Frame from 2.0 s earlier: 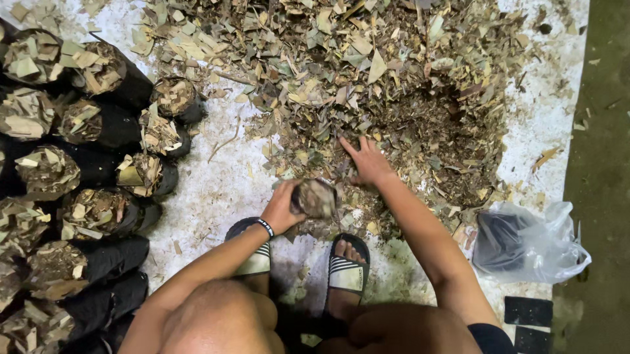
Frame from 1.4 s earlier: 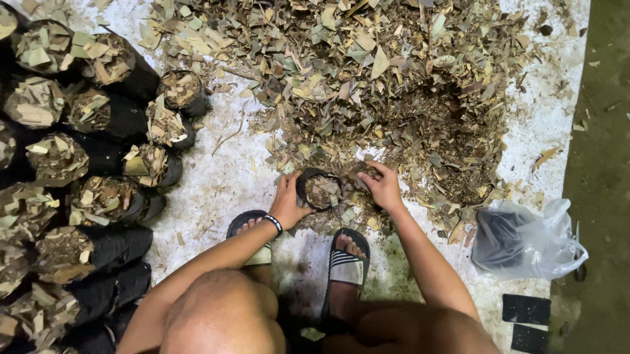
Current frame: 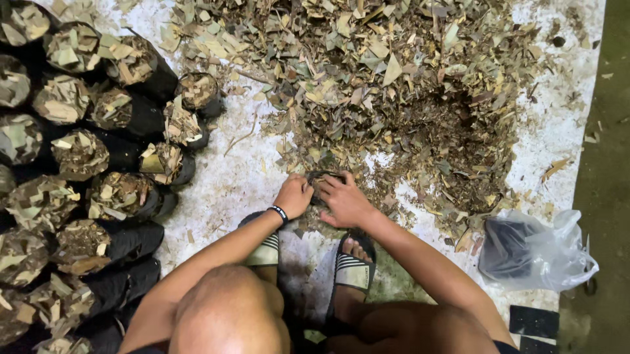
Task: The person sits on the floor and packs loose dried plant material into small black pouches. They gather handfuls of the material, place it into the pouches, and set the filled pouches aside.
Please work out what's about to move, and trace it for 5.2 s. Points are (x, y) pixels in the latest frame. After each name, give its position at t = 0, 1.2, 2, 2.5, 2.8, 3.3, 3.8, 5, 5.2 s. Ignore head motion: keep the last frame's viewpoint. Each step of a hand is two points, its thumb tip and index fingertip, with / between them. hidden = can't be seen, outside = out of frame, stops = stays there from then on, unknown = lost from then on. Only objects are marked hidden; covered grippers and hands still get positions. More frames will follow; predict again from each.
small black plastic pouch of dried leaves: (323, 187) (341, 195) (336, 194) (336, 193) (334, 194) (335, 189) (324, 187) stops
left hand: (311, 186)/(304, 189) (342, 185)/(344, 168) (332, 184)/(335, 176) (335, 180)/(334, 176) (325, 181)/(323, 178) (324, 178)/(321, 165) (315, 179)/(317, 166) (318, 172)/(320, 165) (316, 178)/(321, 171)
right hand: (321, 214)/(322, 193) (349, 201)/(352, 187) (339, 201)/(348, 182) (360, 184)/(366, 170) (401, 169)/(428, 137) (380, 171)/(384, 158) (339, 194)/(322, 176) (333, 220)/(333, 189) (324, 223)/(326, 187)

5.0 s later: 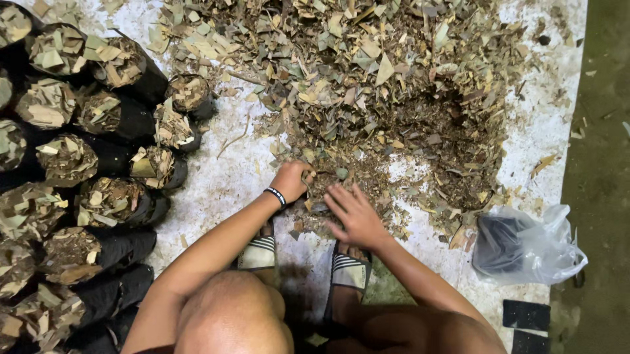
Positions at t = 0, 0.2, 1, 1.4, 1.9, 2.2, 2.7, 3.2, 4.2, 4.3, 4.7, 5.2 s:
small black plastic pouch of dried leaves: (320, 189) (321, 189) (320, 195) (324, 189) (329, 192) (331, 197) (328, 197) (333, 200) (329, 197) (323, 198) stops
left hand: (311, 176)/(313, 169) (309, 181)/(314, 174) (300, 205)/(303, 174) (320, 205)/(310, 169) (315, 195)/(311, 184) (316, 186)/(313, 181) (314, 202)/(306, 195) (318, 189)/(316, 181) (317, 195)/(310, 181) (315, 195)/(307, 187) (314, 192)/(307, 192) (313, 190)/(310, 191)
right hand: (327, 224)/(326, 193) (318, 227)/(320, 191) (336, 200)/(339, 193) (328, 212)/(341, 171) (325, 207)/(342, 180) (335, 209)/(354, 192) (364, 207)/(352, 160) (357, 223)/(359, 196) (349, 197)/(342, 186) (340, 201)/(326, 186) (335, 234)/(329, 196) (328, 236)/(321, 199)

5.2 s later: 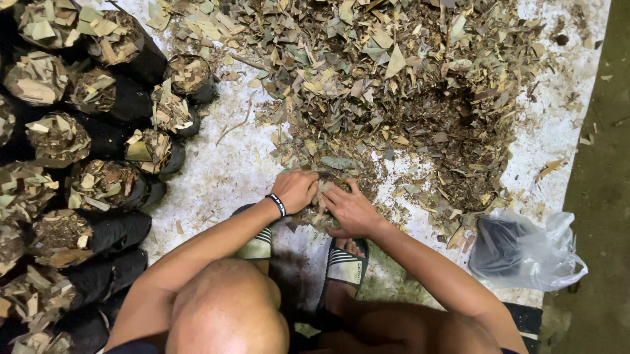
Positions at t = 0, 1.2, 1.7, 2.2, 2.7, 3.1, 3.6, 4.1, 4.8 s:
left hand: (316, 183)/(312, 184) (334, 179)/(337, 175) (333, 181)/(335, 179) (328, 184)/(327, 171) (325, 189)/(316, 171) (327, 175)/(329, 168) (325, 178)/(330, 176) (315, 179)/(319, 167) (322, 177)/(318, 167)
right hand: (328, 230)/(323, 192) (327, 221)/(338, 191) (323, 219)/(337, 186) (345, 215)/(351, 195) (343, 175)/(341, 161) (333, 206)/(334, 180) (317, 213)/(331, 183) (344, 200)/(352, 186) (345, 209)/(349, 196)

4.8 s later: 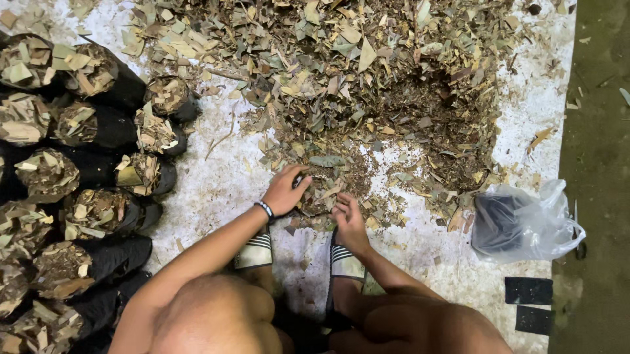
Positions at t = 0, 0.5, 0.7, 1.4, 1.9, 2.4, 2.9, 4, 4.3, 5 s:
left hand: (309, 179)/(304, 169) (311, 183)/(303, 179) (309, 183)/(309, 178) (310, 183)/(311, 178) (315, 185)/(316, 177) (313, 180)/(312, 177) (312, 179)/(313, 175) (313, 183)/(315, 172) (316, 178)/(316, 176) (313, 176)/(316, 170)
right hand: (336, 208)/(339, 194) (334, 195)/(337, 174) (320, 207)/(324, 179) (319, 223)/(317, 194) (320, 223)/(317, 194) (313, 223)/(316, 187) (306, 218)/(316, 184) (322, 209)/(326, 180) (312, 220)/(322, 188) (323, 208)/(322, 189)

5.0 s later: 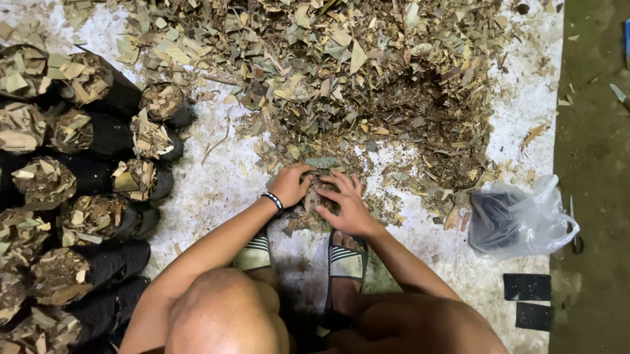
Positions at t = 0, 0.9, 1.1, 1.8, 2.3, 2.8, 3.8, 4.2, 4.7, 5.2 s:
left hand: (309, 177)/(312, 171) (315, 207)/(314, 205) (306, 205)/(301, 198) (325, 177)/(325, 168) (325, 177)/(325, 168) (313, 177)/(317, 171) (305, 207)/(307, 181) (310, 199)/(302, 182) (313, 199)/(296, 181) (301, 188)/(296, 178)
right hand: (320, 209)/(319, 190) (347, 153)/(333, 153) (350, 182)/(353, 167) (314, 209)/(330, 179) (317, 211)/(330, 177) (309, 211)/(325, 182) (327, 222)/(337, 190) (324, 217)/(330, 182) (346, 200)/(333, 158) (358, 191)/(352, 181)

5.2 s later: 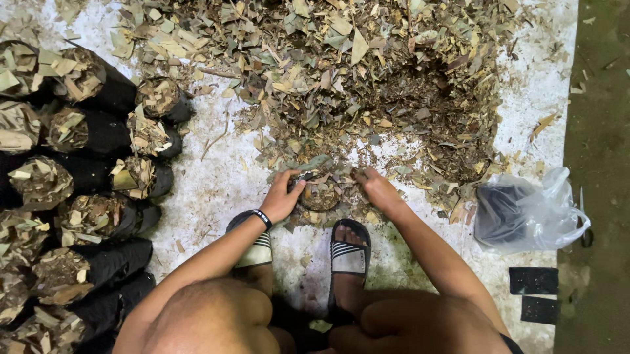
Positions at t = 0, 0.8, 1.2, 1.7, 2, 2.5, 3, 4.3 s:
left hand: (303, 183)/(298, 173) (301, 194)/(293, 194) (303, 193)/(297, 196) (301, 191)/(296, 193) (302, 188)/(295, 191) (308, 178)/(308, 171) (311, 177)/(312, 175) (214, 217)/(208, 205)
right hand: (362, 185)/(357, 174) (325, 202)/(321, 183) (324, 230)/(309, 197) (315, 219)/(308, 196) (312, 211)/(317, 198) (323, 204)/(323, 177) (308, 217)/(316, 181) (319, 207)/(329, 168)

